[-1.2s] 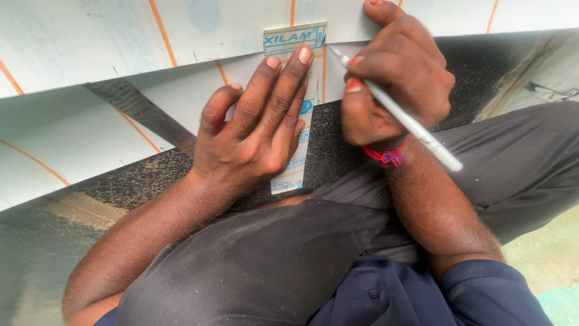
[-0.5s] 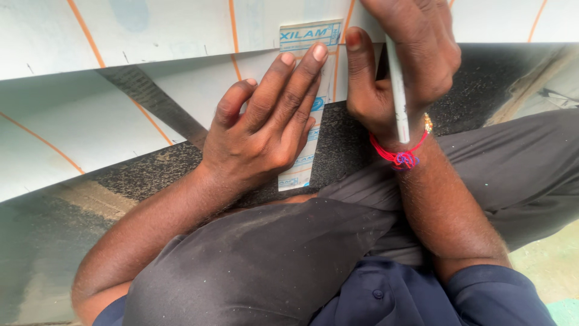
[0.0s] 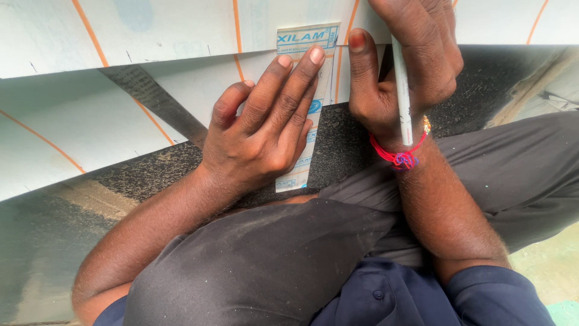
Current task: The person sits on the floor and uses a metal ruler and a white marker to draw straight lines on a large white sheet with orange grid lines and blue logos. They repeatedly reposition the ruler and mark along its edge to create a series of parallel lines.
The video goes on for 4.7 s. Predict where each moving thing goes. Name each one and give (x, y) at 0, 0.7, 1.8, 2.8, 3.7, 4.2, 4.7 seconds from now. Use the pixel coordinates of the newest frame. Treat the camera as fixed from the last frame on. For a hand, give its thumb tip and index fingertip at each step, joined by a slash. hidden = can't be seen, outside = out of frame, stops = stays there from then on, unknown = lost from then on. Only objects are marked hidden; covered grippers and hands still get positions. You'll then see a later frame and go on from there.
white marker pen: (400, 77) (400, 79) (403, 109) (419, 91) (570, 19) outside (464, 57)
template strip with blue logos: (308, 107) (307, 107) (309, 107) outside (298, 100) (299, 44) outside
large white sheet with orange lines: (217, 24) (217, 24) (217, 24) (488, 6) outside outside outside
left hand: (298, 104)/(304, 71) (296, 100)/(304, 67) (302, 100)/(305, 73) outside (174, 80)/(167, 74) unknown
right hand: (355, 26)/outside (357, 29)/outside (360, 70)/(360, 65) (426, 59)/(450, 31) (376, 91)/(427, 8) outside (369, 69)/(420, 15)

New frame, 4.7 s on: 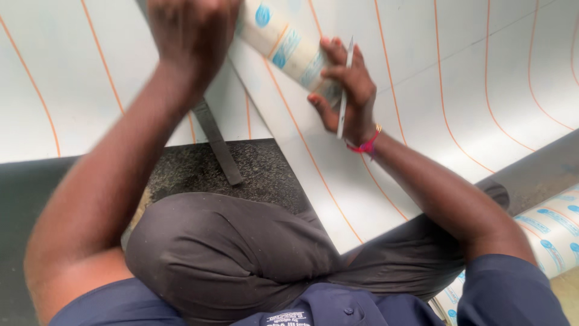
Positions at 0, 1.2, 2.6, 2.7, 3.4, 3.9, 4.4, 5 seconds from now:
white marker pen: (346, 89) (278, 58) (279, 59) (279, 59) (280, 60) (274, 59) (267, 66) (275, 64)
template strip with blue logos: (280, 45) (260, 98) (252, 99) (252, 99) (249, 98) (250, 98) (250, 99) (254, 100)
large white sheet with orange lines: (421, 104) (247, 98) stops
left hand: (226, 10)/(211, 22) (253, 104)/(236, 75) (243, 108)/(228, 73) (243, 108)/(228, 73) (239, 100)/(226, 72) (238, 105)/(226, 72) (225, 94)/(225, 83) (231, 97)/(230, 97)
right hand: (307, 92)/(325, 71) (252, 76)/(258, 52) (258, 74)/(261, 54) (257, 75)/(260, 55) (259, 74)/(262, 55) (259, 76)/(259, 50) (244, 47)/(237, 38) (254, 48)/(237, 44)

